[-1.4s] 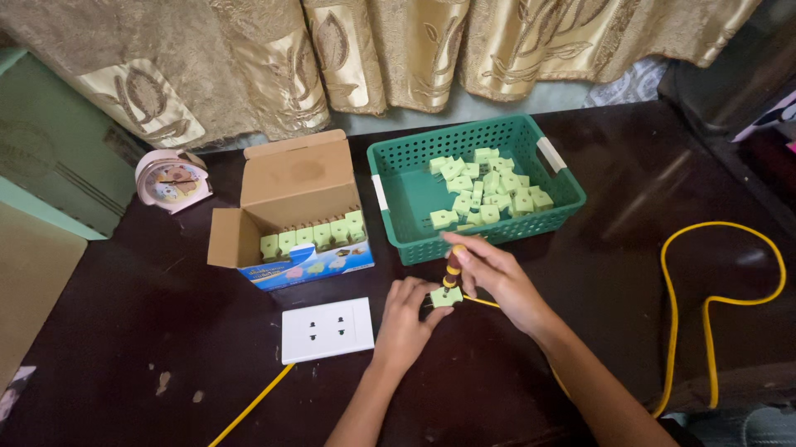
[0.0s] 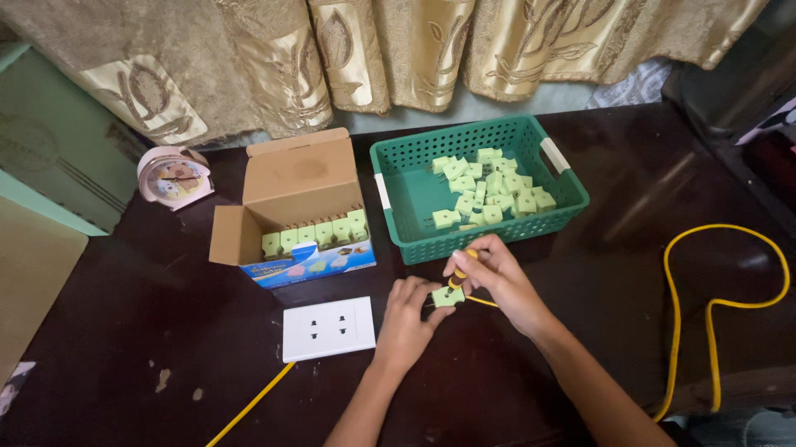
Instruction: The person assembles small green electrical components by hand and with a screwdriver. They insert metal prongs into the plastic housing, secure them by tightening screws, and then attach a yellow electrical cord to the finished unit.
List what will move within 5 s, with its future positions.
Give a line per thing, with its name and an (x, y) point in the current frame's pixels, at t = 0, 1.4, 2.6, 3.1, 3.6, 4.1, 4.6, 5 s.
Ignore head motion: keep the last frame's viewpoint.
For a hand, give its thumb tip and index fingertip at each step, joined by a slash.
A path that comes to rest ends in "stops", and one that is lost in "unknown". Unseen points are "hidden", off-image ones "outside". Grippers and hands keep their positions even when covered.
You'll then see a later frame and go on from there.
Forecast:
yellow and brown screwdriver: (459, 272) (465, 273) (476, 258) (477, 261) (470, 261) (492, 254) (490, 272) (494, 275)
green plug housing half: (449, 300) (449, 302) (448, 300) (449, 304) (445, 312) stops
left hand: (452, 309)/(441, 285) (452, 310)/(441, 287) (452, 308)/(441, 285) (452, 311)/(441, 287) (464, 323)/(448, 294) (468, 325)/(445, 289) (448, 322)/(433, 302) (446, 323)/(438, 298)
right hand: (458, 257)/(466, 260) (464, 255)/(453, 237) (476, 242)/(476, 238) (479, 237)/(483, 242) (476, 241)/(482, 248) (498, 237)/(505, 241) (495, 286)/(495, 267) (462, 306)/(465, 312)

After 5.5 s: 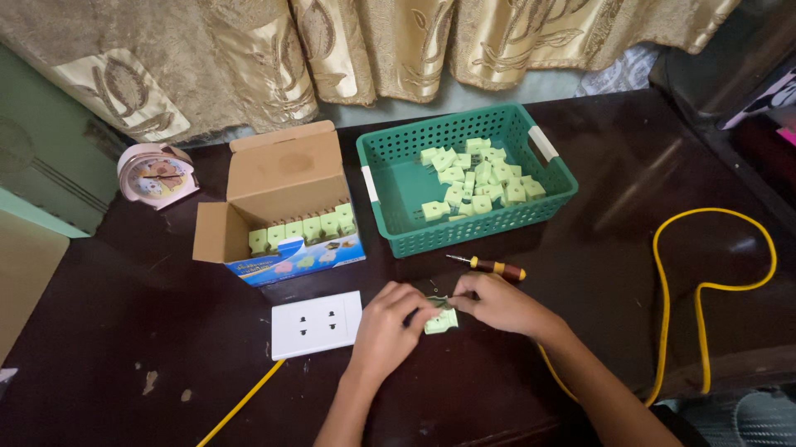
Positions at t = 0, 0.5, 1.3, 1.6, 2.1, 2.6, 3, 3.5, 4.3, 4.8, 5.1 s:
yellow and brown screwdriver: (490, 266) (490, 266) (490, 266) (490, 266) (490, 266) (490, 266) (490, 266) (490, 266) (474, 261) (435, 265) (424, 283)
metal plug prong: hidden hidden (425, 289) (420, 296) (417, 299) (417, 300) (399, 298) stops
metal plug prong: hidden (424, 328) (431, 296) (429, 301) (424, 306) (422, 305) (421, 299) (415, 304) (398, 279) (391, 273) (392, 274)
left hand: (442, 311)/(432, 314) (424, 291)/(416, 293) (416, 295)/(417, 289) (408, 299)/(412, 296) (407, 298)/(414, 300) (416, 309)/(418, 300) (395, 303)/(397, 284) (410, 304)/(413, 310) (390, 289)/(391, 287) (384, 284)/(385, 274) (385, 285)/(387, 274)
right hand: (450, 301)/(457, 308) (456, 314)/(465, 318) (466, 289)/(464, 292) (457, 292)/(454, 298) (448, 298)/(451, 306) (441, 298)/(444, 306) (442, 294)/(446, 302) (441, 298)/(445, 304) (479, 264)/(482, 257) (443, 276)/(438, 272) (423, 298)/(429, 291)

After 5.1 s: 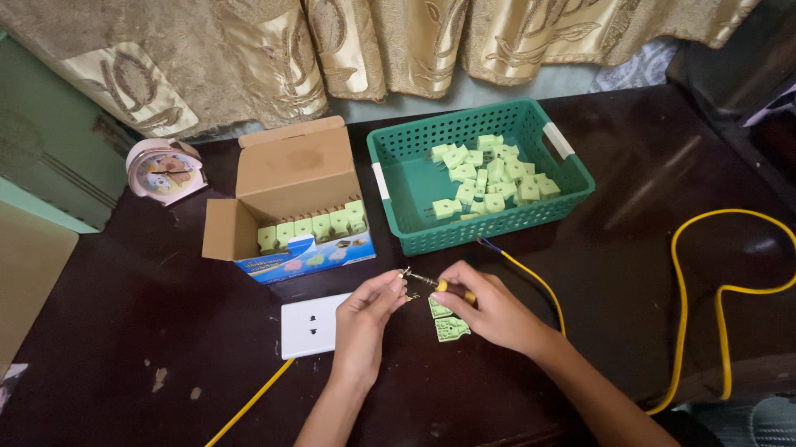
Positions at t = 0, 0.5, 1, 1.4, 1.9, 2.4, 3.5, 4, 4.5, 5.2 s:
yellow and brown screwdriver: (448, 288) (450, 286) (450, 286) (456, 283) (464, 287) (461, 286) (459, 288) (465, 294) (466, 293) (460, 290)
metal plug prong: (405, 274) (408, 274) (407, 274) (414, 280) (420, 283) stops
left hand: (398, 285)/(400, 274) (402, 286)/(405, 277) (403, 287)/(405, 278) (415, 294)/(415, 285) (421, 295)/(422, 288) stops
right hand: (437, 299)/(443, 292) (439, 296)/(444, 291) (440, 295)/(445, 291) (447, 288)/(438, 283) (449, 300)/(455, 293) (448, 290)/(439, 285) (454, 281)/(464, 304) (445, 316)/(454, 290) (448, 307)/(461, 296) (452, 282)/(465, 305)

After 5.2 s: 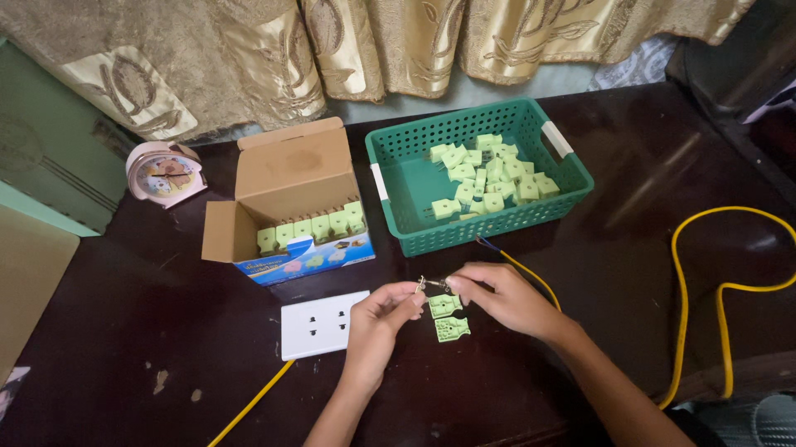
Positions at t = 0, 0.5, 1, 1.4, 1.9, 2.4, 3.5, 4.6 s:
yellow and brown screwdriver: (458, 289) (462, 290) (458, 292) (459, 292) (464, 294) (461, 294) (474, 309) (471, 305)
metal plug prong: (420, 284) (421, 286) (421, 285) (422, 285) (423, 286) (422, 286) (423, 289) (442, 328)
left hand: (420, 298)/(422, 289) (422, 298)/(423, 290) (421, 298)/(422, 291) (422, 297)/(423, 290) (424, 299)/(425, 292) (423, 299)/(423, 292) (422, 300)/(422, 292) (439, 325)/(442, 327)
right hand: (451, 281)/(464, 304) (446, 303)/(450, 287) (449, 299)/(456, 302) (452, 280)/(470, 313) (448, 309)/(459, 298) (453, 285)/(473, 314) (451, 291)/(459, 310) (456, 325)/(471, 303)

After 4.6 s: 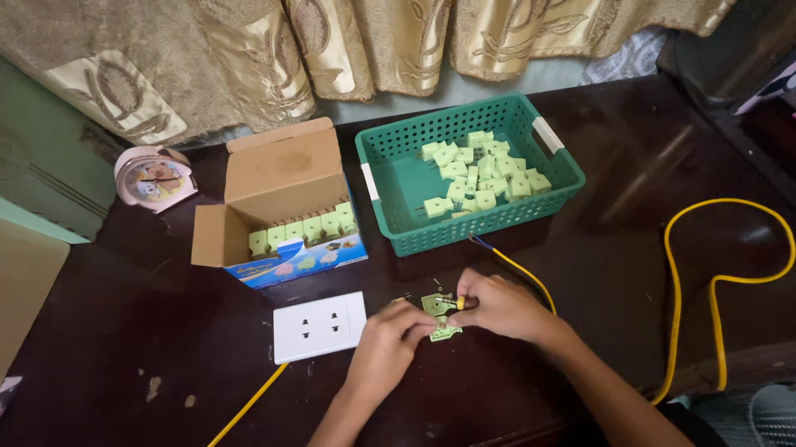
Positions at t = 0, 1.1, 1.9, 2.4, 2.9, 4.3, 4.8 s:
yellow and brown screwdriver: (465, 303) (462, 294) (450, 290) (452, 288) (454, 289) (455, 293) (458, 296)
metal plug prong: (402, 298) (403, 298) (403, 283) (410, 285) (413, 288) stops
left hand: (433, 324)/(436, 327) (394, 301)/(393, 300) (397, 294)/(403, 282) (408, 296)/(410, 287) (413, 299)/(416, 292) stops
right hand: (451, 324)/(466, 301) (446, 310)/(463, 297) (437, 302)/(448, 303) (441, 290)/(435, 294) (441, 301)/(453, 298) (439, 304)/(443, 285) (442, 311)/(458, 298)

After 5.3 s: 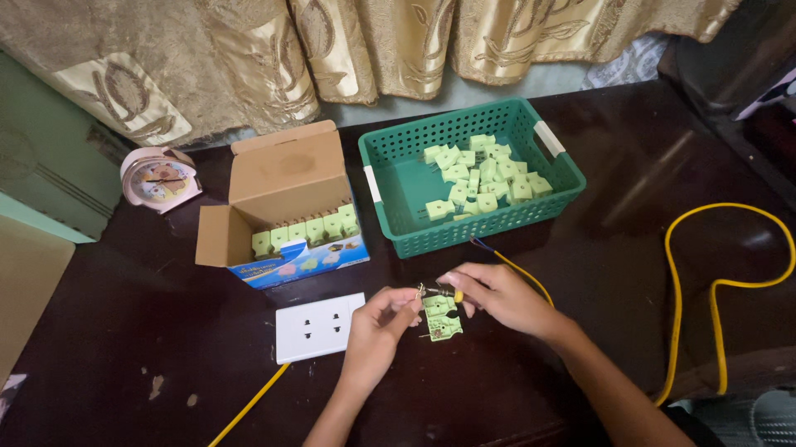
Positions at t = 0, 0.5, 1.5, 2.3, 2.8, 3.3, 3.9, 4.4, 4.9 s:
yellow and brown screwdriver: (460, 296) (460, 296) (457, 298) (460, 291) (477, 287) (479, 287) (466, 280) (454, 275) (454, 275)
metal plug prong: (420, 291) (420, 290) (420, 291) (414, 290) (424, 307) (431, 323) (434, 322) (428, 323) (422, 323)
left hand: (417, 303)/(422, 297) (417, 302)/(421, 297) (417, 303)/(421, 298) (413, 299)/(417, 298) (419, 312)/(421, 308) (419, 327)/(427, 326) (443, 345)/(436, 321) (439, 335)/(427, 328) (444, 348)/(425, 304)
right hand: (451, 280)/(439, 290) (443, 311)/(457, 301) (441, 305)/(453, 309) (447, 292)/(463, 305) (465, 295)/(480, 288) (467, 294)/(484, 285) (434, 304)/(430, 278) (447, 320)/(452, 312) (440, 331)/(442, 321)

